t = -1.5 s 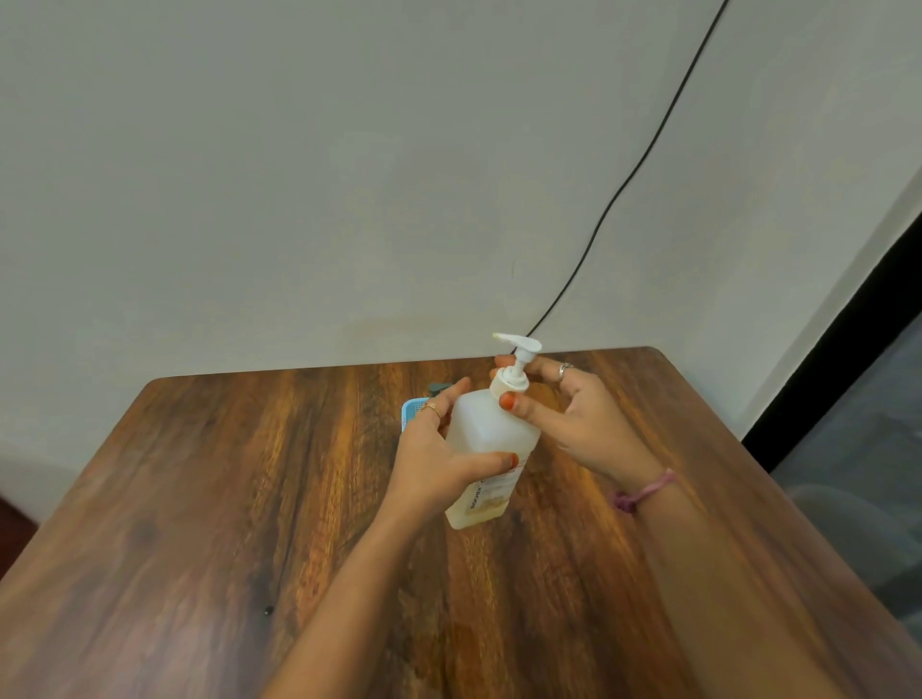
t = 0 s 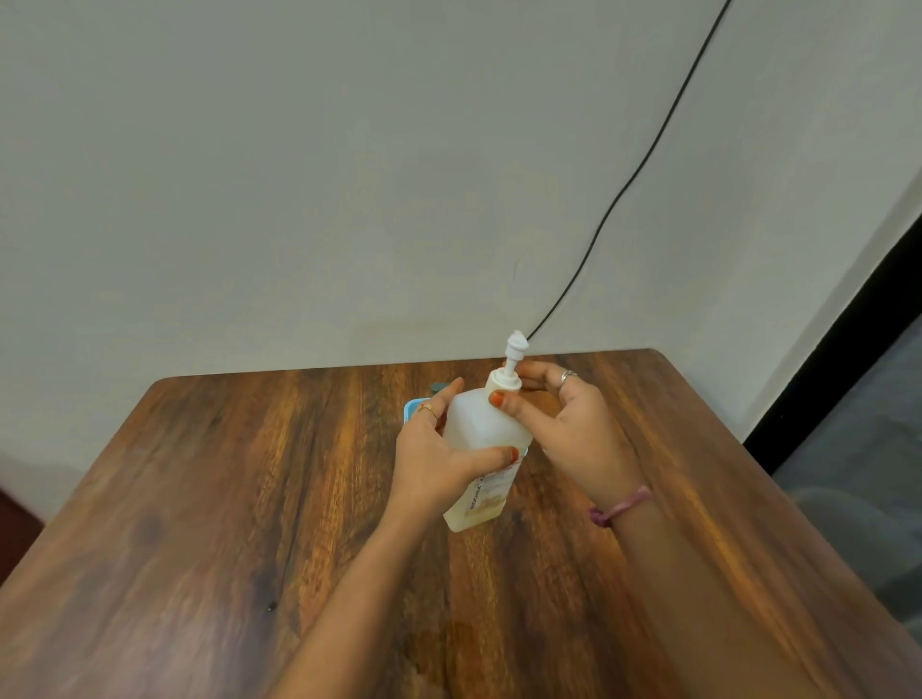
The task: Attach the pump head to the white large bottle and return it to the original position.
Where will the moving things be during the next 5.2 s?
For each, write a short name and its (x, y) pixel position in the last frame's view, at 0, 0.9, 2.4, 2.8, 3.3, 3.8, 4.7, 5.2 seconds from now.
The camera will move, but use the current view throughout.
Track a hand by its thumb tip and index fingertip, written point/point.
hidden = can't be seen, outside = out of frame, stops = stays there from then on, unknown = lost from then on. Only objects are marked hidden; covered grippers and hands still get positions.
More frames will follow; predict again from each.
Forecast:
large white translucent bottle: (484, 457) (485, 458) (484, 460) (483, 463) (482, 468) (479, 476) (523, 458) (540, 426)
white pump head: (511, 359) (518, 366) (515, 371) (509, 368) (507, 376) (502, 378) (548, 355) (558, 329)
left hand: (512, 451)/(461, 377) (516, 453)/(464, 377) (510, 464)/(473, 387) (506, 463)/(469, 388) (508, 471)/(472, 398) (502, 472)/(468, 405) (528, 456)/(526, 400) (560, 418)/(514, 363)
right hand: (493, 394)/(503, 368) (493, 406)/(514, 365) (480, 405)/(496, 377) (486, 407)/(490, 366) (479, 407)/(482, 381) (498, 395)/(492, 374) (540, 361)/(512, 364) (569, 421)/(588, 372)

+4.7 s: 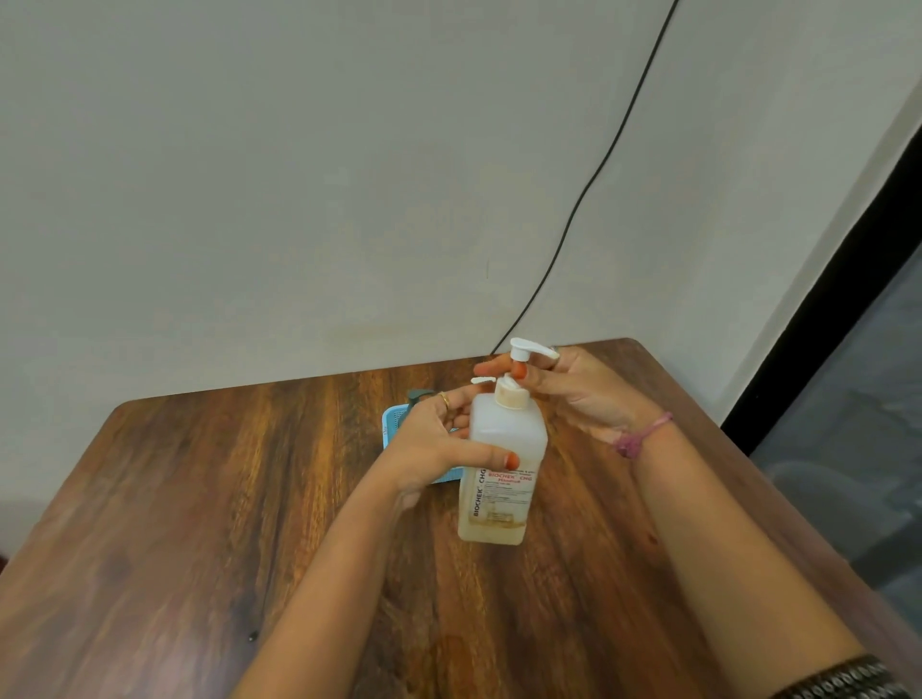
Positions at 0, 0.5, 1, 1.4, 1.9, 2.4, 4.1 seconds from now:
large white translucent bottle: (501, 467) (518, 431) (594, 386) (642, 375) (671, 360) (658, 355) (661, 356)
white pump head: (519, 363) (529, 333) (619, 306) (664, 314) (688, 314) (673, 313) (674, 316)
left hand: (506, 466)/(502, 406) (537, 423)/(488, 367) (622, 384)/(572, 342) (653, 382)/(606, 355) (606, 425)/(594, 411) (608, 429)/(598, 417) (567, 447)/(560, 431)
right hand: (511, 368)/(484, 371) (546, 427)/(564, 373) (580, 392)/(620, 354) (628, 386)/(659, 353) (661, 364)/(686, 345) (646, 361)/(672, 344) (657, 377)/(690, 371)

